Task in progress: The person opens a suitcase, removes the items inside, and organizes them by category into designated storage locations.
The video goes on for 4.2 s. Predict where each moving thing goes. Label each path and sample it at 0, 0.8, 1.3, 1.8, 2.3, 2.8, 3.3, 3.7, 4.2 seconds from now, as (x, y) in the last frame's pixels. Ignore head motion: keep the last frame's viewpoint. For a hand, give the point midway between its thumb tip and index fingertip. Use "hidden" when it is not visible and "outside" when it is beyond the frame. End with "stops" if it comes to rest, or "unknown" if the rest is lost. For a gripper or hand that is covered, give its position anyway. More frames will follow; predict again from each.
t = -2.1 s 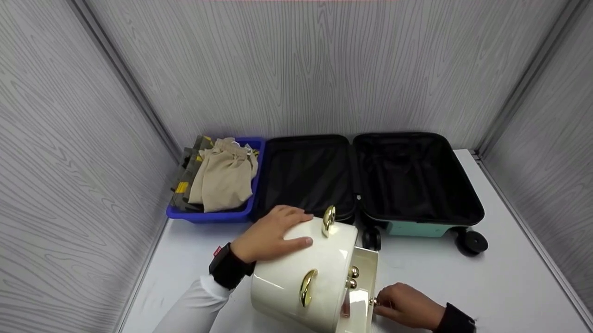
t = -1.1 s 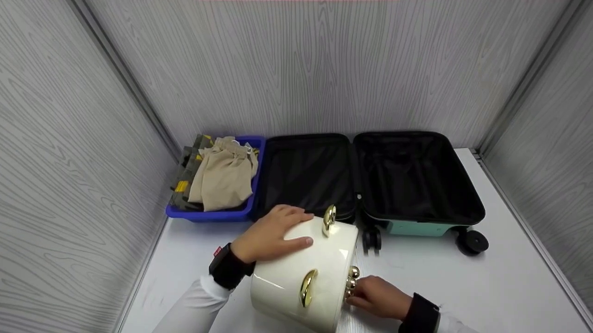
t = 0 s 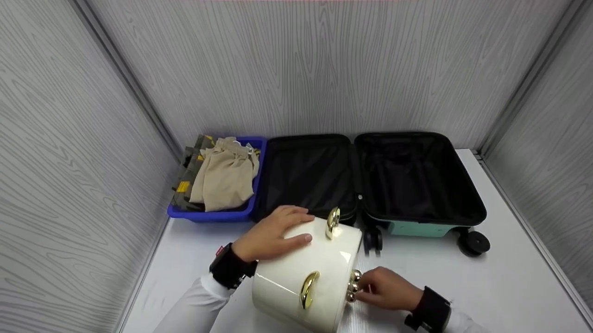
cream cosmetic case with gold handles: (306, 275) (306, 275) (306, 275) (306, 275) (306, 275) (345, 269) (373, 273) (412, 275) (446, 276)
blue basket holding beige cloth and toolbox: (218, 181) (218, 181) (218, 181) (226, 179) stops
left hand: (308, 223) (274, 213) (272, 220) (274, 221) (282, 223) (307, 262) (333, 262) (365, 253) (392, 237)
right hand: (354, 286) (474, 199) (470, 204) (467, 202) (451, 194) (383, 230) (415, 251) (458, 256) (483, 267)

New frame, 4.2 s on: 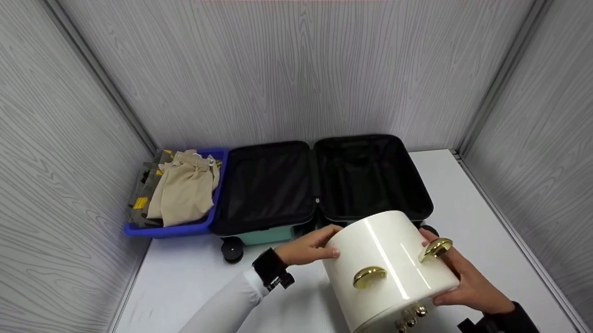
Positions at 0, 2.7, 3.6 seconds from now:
cream cosmetic case with gold handles: (389, 273) hidden (470, 171)
left hand: (341, 239) (296, 218) (296, 219)

